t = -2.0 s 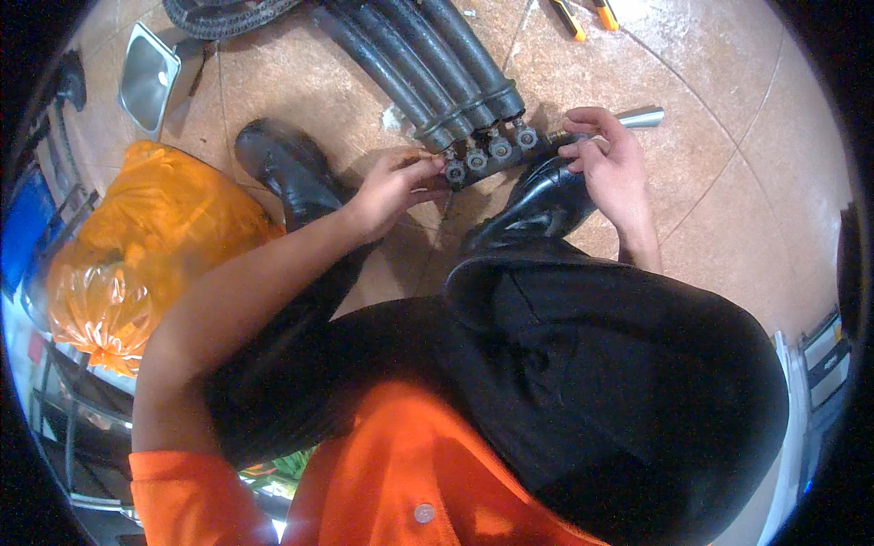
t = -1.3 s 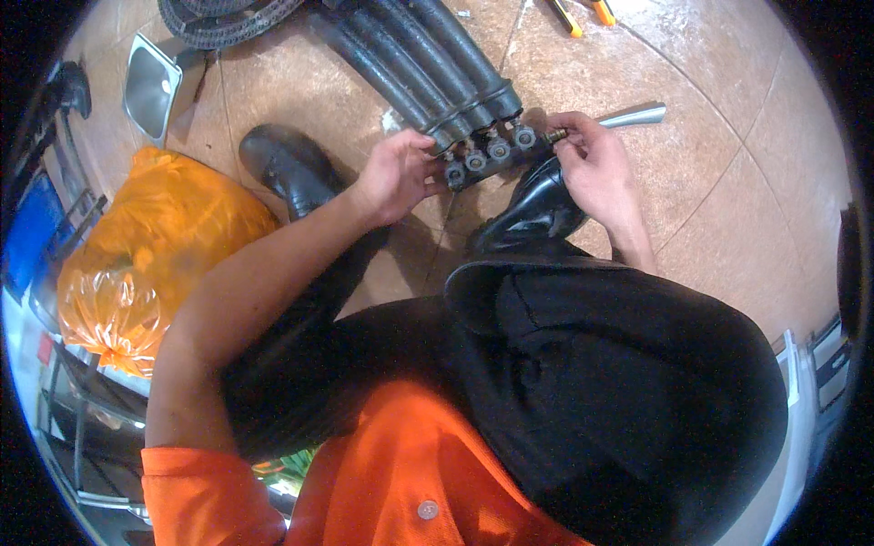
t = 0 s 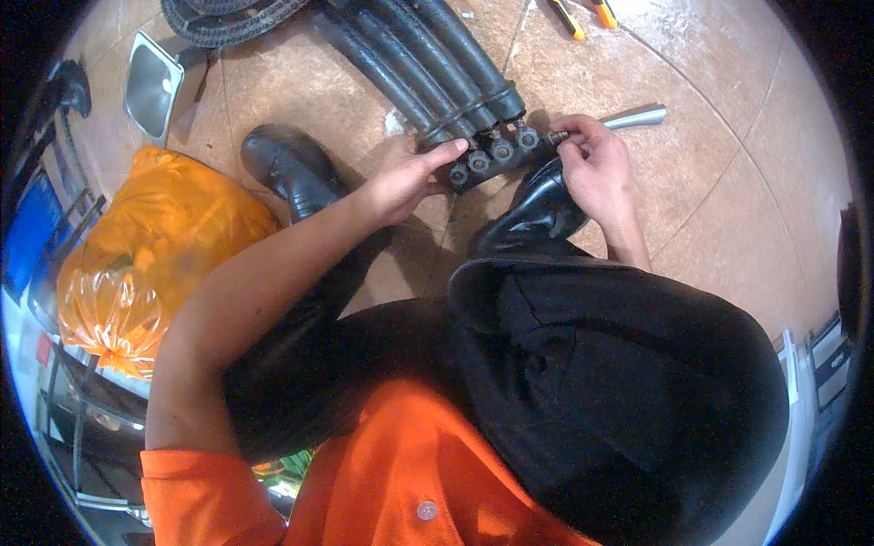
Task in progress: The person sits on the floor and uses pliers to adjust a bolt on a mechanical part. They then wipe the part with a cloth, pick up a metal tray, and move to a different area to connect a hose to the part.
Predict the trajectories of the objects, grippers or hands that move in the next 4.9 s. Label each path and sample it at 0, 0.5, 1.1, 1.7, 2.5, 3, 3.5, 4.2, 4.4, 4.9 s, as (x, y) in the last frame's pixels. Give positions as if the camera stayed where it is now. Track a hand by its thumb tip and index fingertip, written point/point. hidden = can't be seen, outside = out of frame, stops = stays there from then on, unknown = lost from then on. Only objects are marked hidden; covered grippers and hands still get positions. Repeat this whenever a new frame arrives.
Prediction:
cast iron gas ring burner: (417, 66) (415, 67) (416, 68) (416, 64) (414, 65) (409, 56) (411, 89) stops
crumpled dirty paper towel: (396, 121) (396, 121) (396, 121) (396, 121) (376, 113) (364, 109) (348, 137) hidden hidden hidden
crumpled white paper towel: hidden hidden hidden hidden hidden hidden outside outside outside (590, 25)
left hand: (465, 142)/(466, 138) (465, 142)/(463, 138) (466, 143)/(462, 135) (454, 183)/(456, 173) (400, 126)/(378, 124) (359, 122)/(351, 109) (336, 133)/(340, 118) outside outside (569, 37)/(571, 18)
right hand: (569, 147)/(558, 129) (567, 146)/(557, 129) (566, 144)/(556, 128) (566, 147)/(556, 127) (568, 148)/(557, 128) (567, 148)/(557, 129) (635, 24)/outside outside outside (601, 38)/(607, 31)

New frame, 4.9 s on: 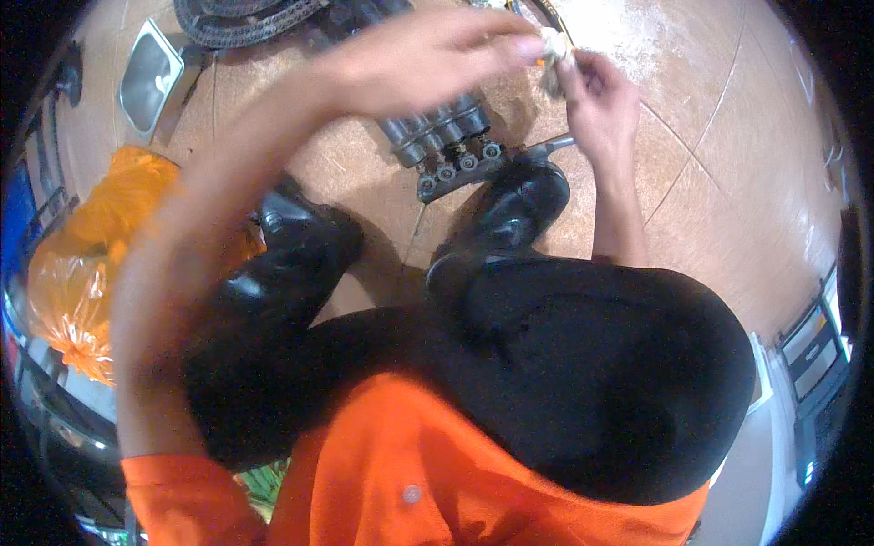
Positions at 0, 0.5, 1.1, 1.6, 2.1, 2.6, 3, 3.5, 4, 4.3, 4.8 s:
crumpled white paper towel: (553, 55) (510, 152) (503, 147) (488, 129) (524, 146) (507, 154) (534, 187) (486, 182) (486, 177) (493, 186) (488, 188)
left hand: (534, 57)/(537, 46) (297, 138)/(306, 116) (284, 159)/(296, 140) (290, 184)/(311, 148) (291, 163)/(304, 138) (310, 146)/(301, 126) (322, 133)/(324, 109) (315, 130)/(315, 110) (317, 121)/(314, 104) (326, 142)/(324, 120) (349, 142)/(351, 122)
right hand: (562, 66)/(567, 60) (508, 168)/(518, 136) (497, 154)/(500, 143) (498, 161)/(489, 150) (528, 155)/(533, 128) (502, 162)/(515, 149) (557, 132)/(568, 156) (510, 136)/(517, 177) (510, 135)/(510, 178) (503, 138)/(533, 172) (497, 138)/(531, 165)

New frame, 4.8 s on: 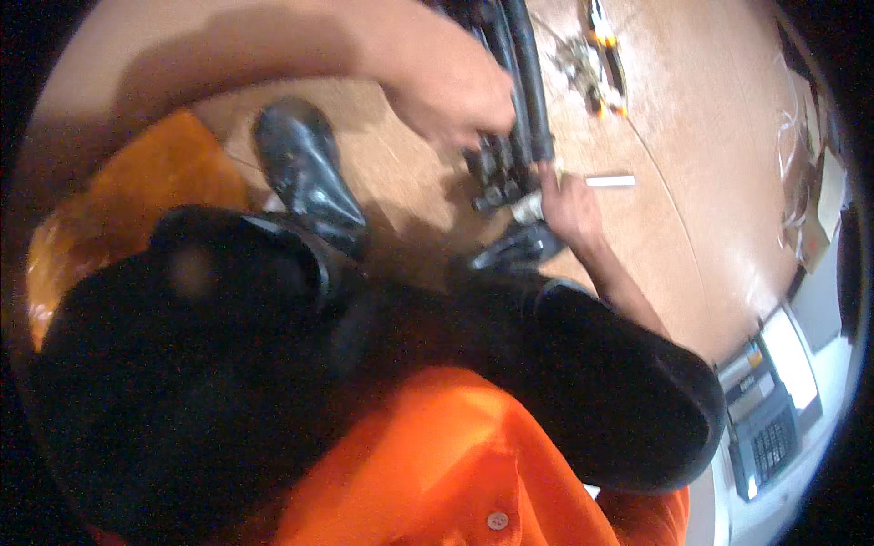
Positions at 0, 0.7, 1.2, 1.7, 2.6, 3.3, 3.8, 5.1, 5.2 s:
steel kitchen knife: (601, 180) (601, 180) (601, 180) (601, 180) (601, 180) (601, 180) (601, 180) (583, 123) (571, 103)
crumpled white paper towel: (527, 207) (539, 181) (618, 102) (609, 74) (623, 176) stops
left hand: (464, 141)/(459, 120) (448, 140)/(433, 125) (417, 121)/(425, 102) outside/(608, 50) unknown
right hand: (541, 165)/(556, 193) (553, 174)/(547, 193) (636, 102)/(631, 115) (623, 96)/(654, 77) (632, 120)/(655, 88) (335, 250)/(320, 216) (790, 229)/(798, 180) (538, 145)/(530, 131) (530, 153)/(519, 127)

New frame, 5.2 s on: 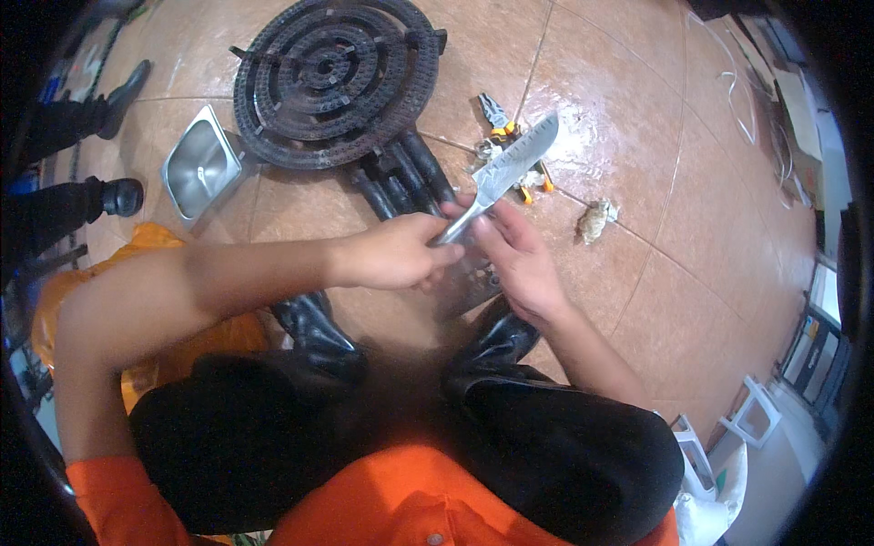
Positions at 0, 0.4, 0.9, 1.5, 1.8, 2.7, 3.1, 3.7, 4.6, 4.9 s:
cast iron gas ring burner: (362, 123) (362, 123) (362, 123) (295, 54) outside hidden hidden hidden hidden hidden
steel kitchen knife: (503, 173) (358, 130) (275, 180) (172, 310) hidden outside outside outside (53, 425) hidden
left hand: (463, 257)/(450, 255) (255, 202)/(266, 171) (233, 311)/(225, 321) (194, 456)/(216, 465) unknown
right hand: (483, 224)/(474, 207) (587, 284)/(576, 289) (504, 297)/(479, 292) (528, 323)/(514, 289) (459, 196)/(523, 133) unknown

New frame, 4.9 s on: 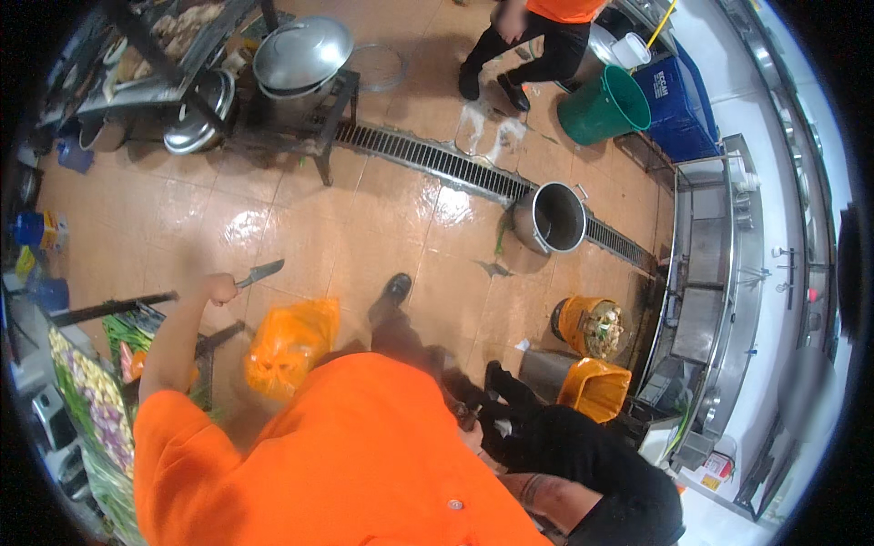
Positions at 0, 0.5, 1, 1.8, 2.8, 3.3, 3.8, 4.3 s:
cast iron gas ring burner: (460, 399) (487, 268) (538, 171) (462, 6) outside outside outside outside
steel kitchen knife: (259, 273) (266, 136) outside outside outside (134, 5) hidden hidden
left hand: (242, 292)/(228, 301) (239, 157)/(229, 170) outside/(290, 9) outside outside (142, 3)/(146, 4) unknown
right hand: (459, 422)/(470, 421) (512, 289)/(524, 284) (540, 151)/(545, 144) outside outside outside outside unknown

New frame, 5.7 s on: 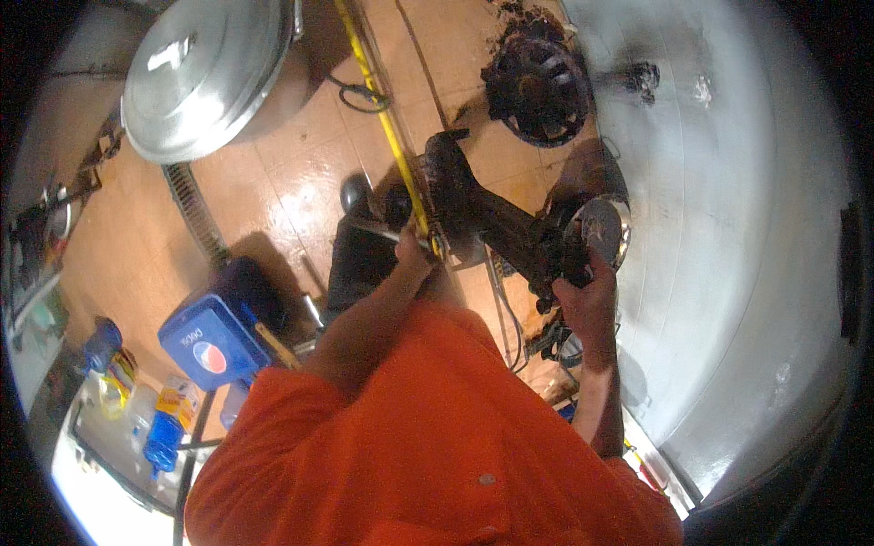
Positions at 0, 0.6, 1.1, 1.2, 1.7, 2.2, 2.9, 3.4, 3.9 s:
cast iron gas ring burner: (485, 216) (481, 103) (503, 128) (517, 124) (553, 124) (568, 95) (578, 96) (578, 93) (543, 92)
steel kitchen knife: (377, 229) (371, 125) (375, 133) (390, 120) (459, 66) (528, 39) (550, 48) (545, 53) (512, 45)
left hand: (404, 222)/(419, 221) (403, 121)/(421, 127) (418, 128)/(423, 137) (433, 124)/(435, 134) (478, 74)/(461, 81) (532, 55)/(511, 53) (558, 59)/(539, 55) (553, 65)/(535, 58) (517, 58)/(501, 58)
right hand: (562, 280)/(564, 251) (558, 141)/(565, 134) (580, 149)/(587, 145) (593, 157)/(601, 153) (634, 191)/(631, 194) (600, 132)/(597, 145) (591, 110)/(587, 126) (597, 107)/(593, 120) (534, 115)/(533, 132)

